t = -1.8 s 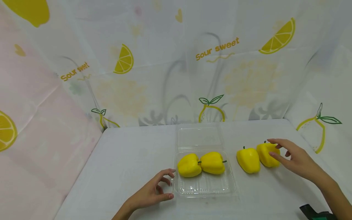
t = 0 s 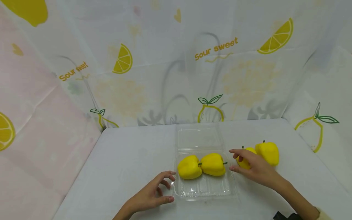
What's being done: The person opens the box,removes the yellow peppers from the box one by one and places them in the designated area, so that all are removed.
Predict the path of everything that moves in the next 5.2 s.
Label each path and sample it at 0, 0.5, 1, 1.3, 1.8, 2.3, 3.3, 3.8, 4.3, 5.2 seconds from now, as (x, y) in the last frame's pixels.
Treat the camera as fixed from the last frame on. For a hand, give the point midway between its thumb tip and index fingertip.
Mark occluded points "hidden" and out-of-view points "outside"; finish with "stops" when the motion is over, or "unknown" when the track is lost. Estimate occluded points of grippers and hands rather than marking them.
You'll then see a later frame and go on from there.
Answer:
yellow bell pepper: (213, 165) (213, 165) (213, 165) (213, 165) (213, 165) (212, 165) (216, 162) (222, 162) (230, 165) (247, 171)
right hand: (228, 161) (221, 162) (216, 163) (214, 164) (211, 164) (211, 164) (217, 162) (225, 162) (233, 166) (250, 172)

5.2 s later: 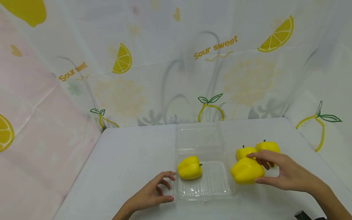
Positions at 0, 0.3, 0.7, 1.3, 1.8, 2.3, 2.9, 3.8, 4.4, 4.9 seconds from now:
yellow bell pepper: (247, 170) (252, 174) (258, 181) (262, 188) (262, 192) (261, 190) (260, 190) stops
right hand: (250, 172) (255, 174) (260, 180) (263, 185) (261, 189) (260, 189) (257, 187) (258, 186) (253, 180) (243, 169)

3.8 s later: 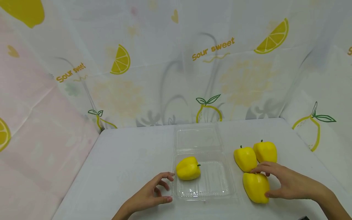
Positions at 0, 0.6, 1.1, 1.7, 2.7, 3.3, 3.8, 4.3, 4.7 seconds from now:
right hand: (255, 185) (251, 180) (241, 169) (223, 165) (205, 168) (198, 170) (192, 169) (190, 168) (188, 167)

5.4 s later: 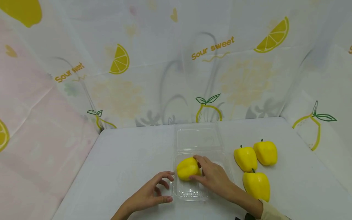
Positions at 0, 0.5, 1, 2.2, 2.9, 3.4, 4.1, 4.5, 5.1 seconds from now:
yellow bell pepper: (189, 169) (193, 171) (202, 171) (229, 166) (248, 165) (262, 167) (275, 171) (285, 172) (290, 178)
right hand: (188, 168) (193, 171) (203, 170) (232, 166) (252, 163) (266, 164) (279, 164) (287, 164) (289, 170)

